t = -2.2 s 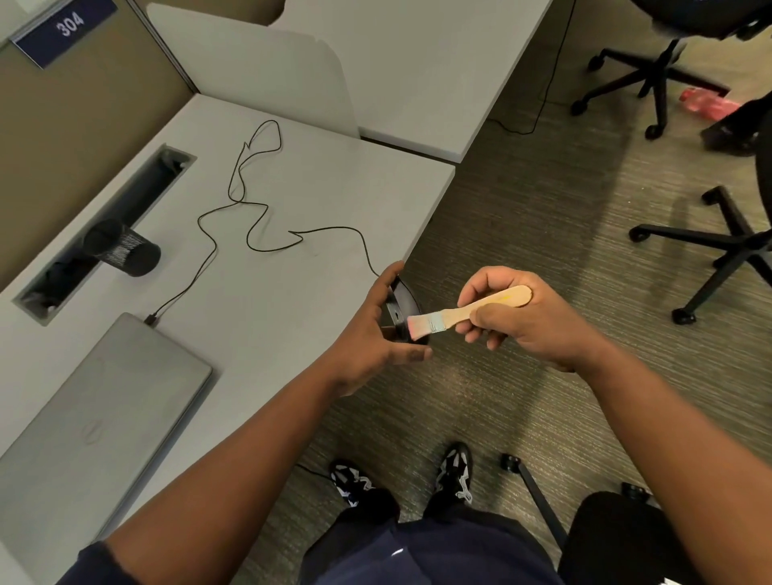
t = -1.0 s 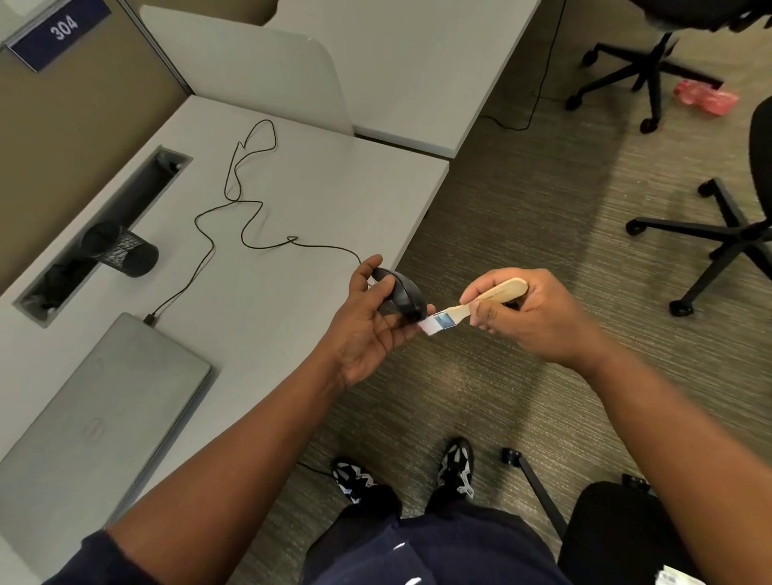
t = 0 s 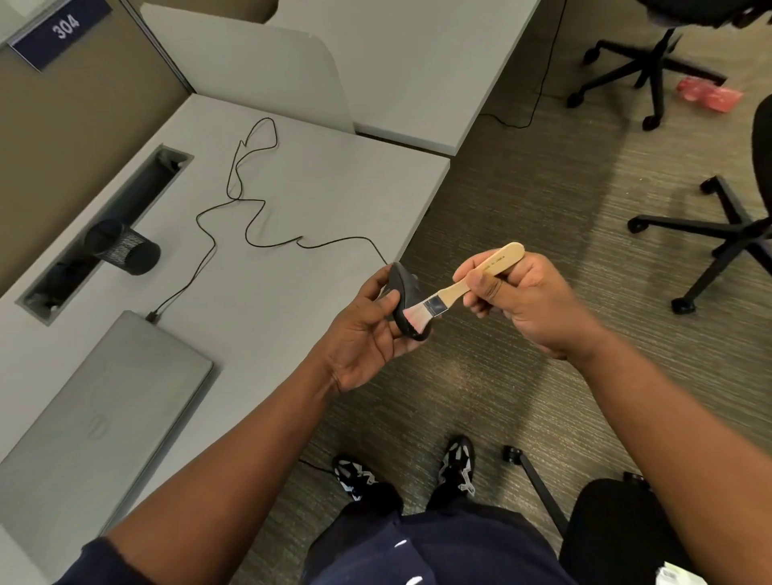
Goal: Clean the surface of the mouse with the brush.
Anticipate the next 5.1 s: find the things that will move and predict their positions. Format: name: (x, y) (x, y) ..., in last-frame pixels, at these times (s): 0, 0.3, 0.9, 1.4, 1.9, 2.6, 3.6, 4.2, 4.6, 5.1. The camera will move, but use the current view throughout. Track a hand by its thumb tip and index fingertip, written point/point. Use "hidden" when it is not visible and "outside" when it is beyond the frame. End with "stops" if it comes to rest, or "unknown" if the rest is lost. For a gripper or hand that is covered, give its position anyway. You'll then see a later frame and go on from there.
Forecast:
black wired computer mouse: (407, 299) (419, 317) (414, 314) (417, 319) (413, 322) (402, 306) (395, 298) (407, 308) (417, 316) (426, 333)
small wooden-handled brush: (463, 287) (469, 265) (478, 286) (469, 279) (467, 278) (464, 298) (455, 320) (482, 288) (470, 284) (452, 292)
left hand: (403, 300)/(406, 274) (419, 316)/(421, 281) (411, 316)/(419, 281) (417, 318)/(422, 281) (406, 321)/(411, 283) (403, 307)/(397, 276) (392, 293)/(389, 273) (404, 307)/(400, 276) (415, 325)/(417, 276) (427, 360)/(429, 286)
right hand: (470, 278)/(456, 282) (470, 260)/(462, 260) (479, 281)/(467, 288) (466, 273)/(457, 279) (463, 277)/(454, 282) (459, 301)/(447, 304) (455, 324)/(440, 321) (478, 296)/(473, 280) (472, 275)/(464, 279) (452, 279)/(445, 284)

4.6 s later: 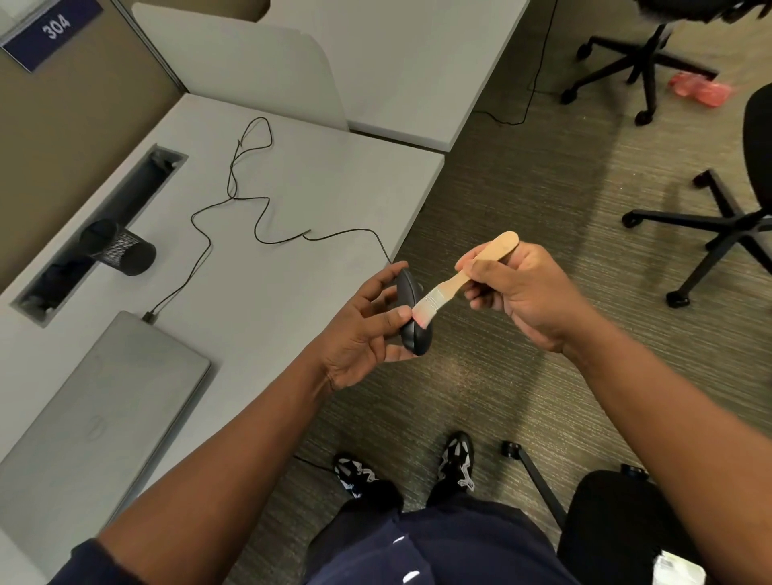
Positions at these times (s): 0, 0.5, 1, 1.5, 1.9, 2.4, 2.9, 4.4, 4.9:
black wired computer mouse: (413, 310) (422, 327) (428, 329) (425, 329) (423, 323) (416, 317) (414, 314) (408, 315) (406, 317)
small wooden-handled brush: (464, 277) (447, 285) (445, 290) (460, 271) (480, 264) (478, 261) (473, 259) (455, 281) (458, 271)
left hand: (411, 319)/(412, 271) (423, 353)/(424, 280) (425, 358)/(431, 285) (421, 361)/(430, 283) (417, 358)/(427, 281) (411, 338)/(424, 274) (400, 335)/(423, 273) (409, 334)/(410, 272) (408, 335)/(408, 275)
right hand: (467, 269)/(458, 272) (446, 272)/(440, 277) (442, 276)/(438, 282) (466, 259)/(458, 263) (488, 255)/(480, 255) (482, 256)/(476, 255) (478, 254)/(471, 255) (454, 266)/(446, 276) (460, 254)/(450, 262)

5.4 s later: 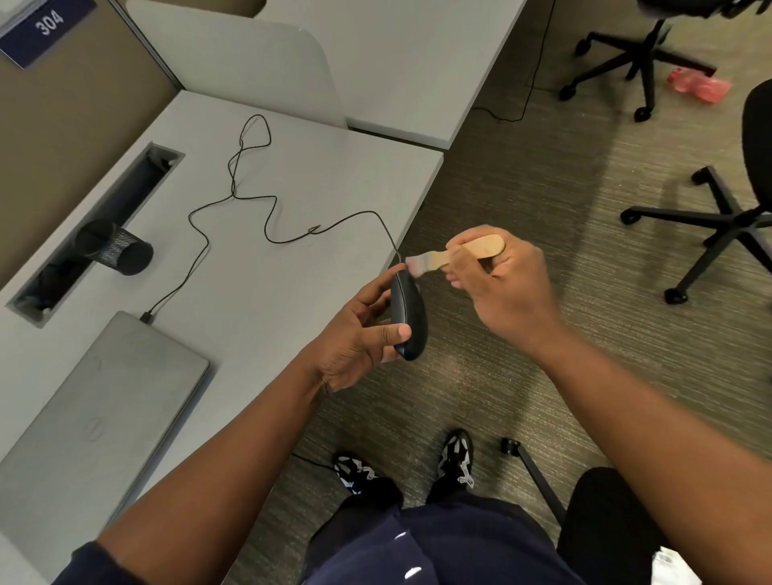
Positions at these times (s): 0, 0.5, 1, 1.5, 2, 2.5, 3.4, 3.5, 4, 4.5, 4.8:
black wired computer mouse: (409, 315) (406, 314) (404, 315) (405, 310) (396, 308) (398, 317) (400, 316) (400, 314) (394, 316) (389, 315) (387, 314)
small wooden-handled brush: (454, 256) (449, 266) (455, 280) (461, 260) (464, 252) (458, 260) (454, 253) (446, 266) (439, 290) (434, 299) (447, 272)
left hand: (409, 334)/(409, 272) (409, 337)/(405, 274) (406, 335)/(405, 273) (407, 330)/(408, 268) (394, 316)/(398, 270) (381, 282)/(408, 278) (386, 280)/(411, 278) (385, 279)/(410, 276) (378, 281)/(403, 277) (371, 283)/(396, 279) (369, 280)/(395, 274)
right hand: (454, 246)/(446, 253) (453, 259)/(442, 268) (456, 266)/(445, 276) (464, 246)/(452, 256) (465, 244)/(455, 248) (465, 255)/(448, 254) (453, 241)/(437, 248) (443, 258)/(429, 269) (439, 275)/(424, 292) (436, 280)/(419, 292) (441, 273)/(436, 270)

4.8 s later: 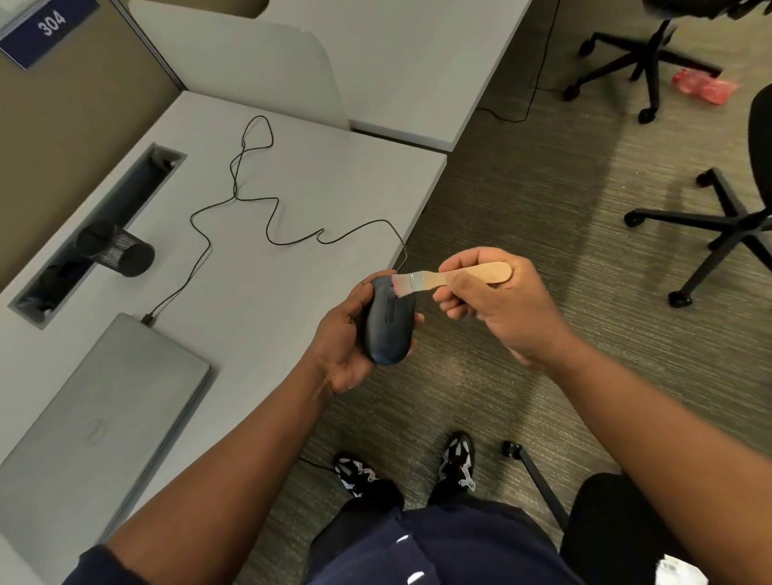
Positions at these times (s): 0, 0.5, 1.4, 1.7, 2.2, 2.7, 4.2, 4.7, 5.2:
black wired computer mouse: (390, 320) (389, 319) (396, 327) (396, 329) (398, 329) (401, 334) (407, 339) (407, 334) (408, 332)
small wooden-handled brush: (451, 279) (457, 287) (447, 282) (445, 295) (451, 278) (456, 275) (443, 295) (449, 287) (448, 296)
left hand: (372, 285)/(398, 279) (371, 287)/(393, 285) (388, 291)/(415, 292) (388, 291)/(415, 289) (390, 293)/(416, 293) (390, 299)/(416, 295) (397, 305)/(418, 294) (398, 300)/(417, 290) (407, 304)/(417, 286)
right hand: (445, 279)/(440, 276) (448, 303)/(447, 294) (439, 291)/(443, 287) (438, 305)/(439, 300) (441, 290)/(443, 286) (441, 291)/(445, 286) (431, 303)/(444, 303) (438, 291)/(450, 299) (442, 306)/(445, 311)

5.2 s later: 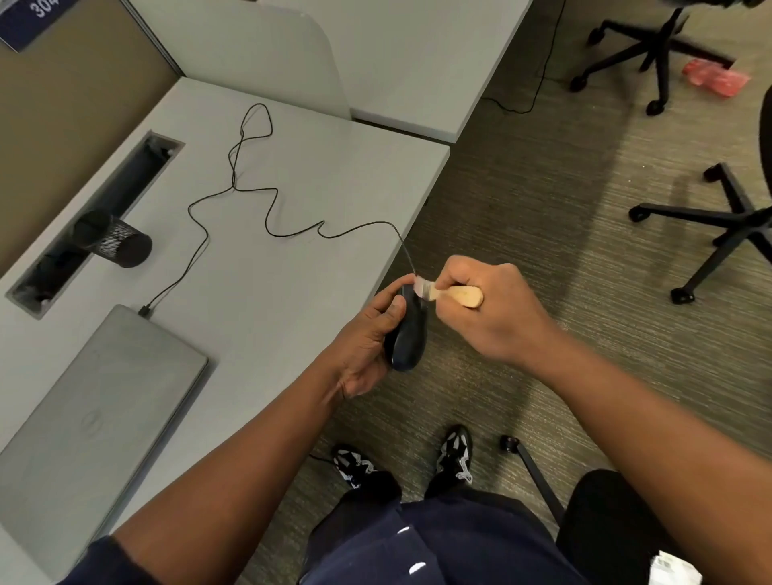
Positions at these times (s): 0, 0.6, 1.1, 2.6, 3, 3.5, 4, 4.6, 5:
black wired computer mouse: (407, 328) (403, 330) (404, 329) (399, 329) (399, 325) (390, 321) (392, 325) stops
small wooden-handled brush: (448, 293) (452, 308) (451, 291) (454, 297) (450, 282) (451, 275) (460, 271) (451, 280) (459, 269)
left hand: (406, 301)/(417, 281) (405, 299)/(413, 280) (404, 303)/(414, 281) (405, 300)/(412, 279) (402, 297)/(409, 276) (388, 287)/(412, 284) (385, 291)/(412, 284) (385, 291)/(411, 285) (382, 283)/(417, 297)
right hand: (441, 303)/(445, 309) (443, 312)/(445, 316) (443, 307)/(444, 307) (448, 303)/(444, 304) (442, 291)/(441, 290) (446, 284)/(439, 280) (452, 282)/(445, 280) (448, 287)/(441, 287) (457, 269)/(455, 269)

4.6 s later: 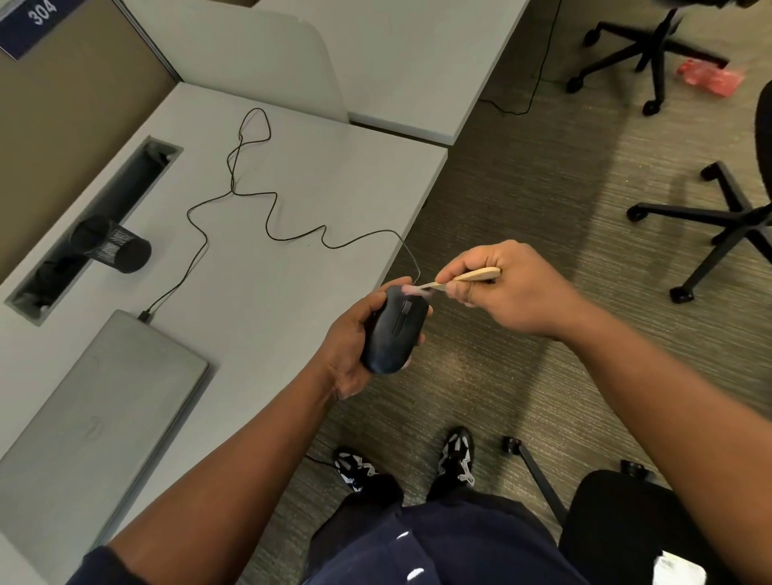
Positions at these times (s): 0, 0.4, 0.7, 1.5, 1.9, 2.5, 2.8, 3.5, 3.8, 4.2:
black wired computer mouse: (393, 329) (394, 330) (404, 343) (399, 330) (389, 328) (388, 329) (381, 321) (382, 306) (380, 294) (386, 292)
small wooden-handled brush: (451, 282) (459, 271) (478, 269) (465, 273) (475, 283) (479, 299) (473, 278) (471, 264) (443, 312) (434, 296)
left hand: (385, 294)/(411, 287) (382, 286)/(417, 299) (397, 298)/(427, 321) (398, 288)/(413, 314) (393, 283)/(409, 306) (381, 295)/(397, 309) (368, 285)/(406, 297) (358, 268)/(410, 277) (353, 263)/(403, 268) (359, 260)/(397, 264)
right hand: (448, 289)/(441, 289) (457, 272)/(455, 271) (472, 275)/(469, 273) (467, 274)/(461, 273) (477, 280)/(469, 279) (480, 284)/(472, 283) (472, 280)/(463, 278) (462, 271)/(458, 268) (437, 319)/(429, 320) (432, 304)/(422, 302)

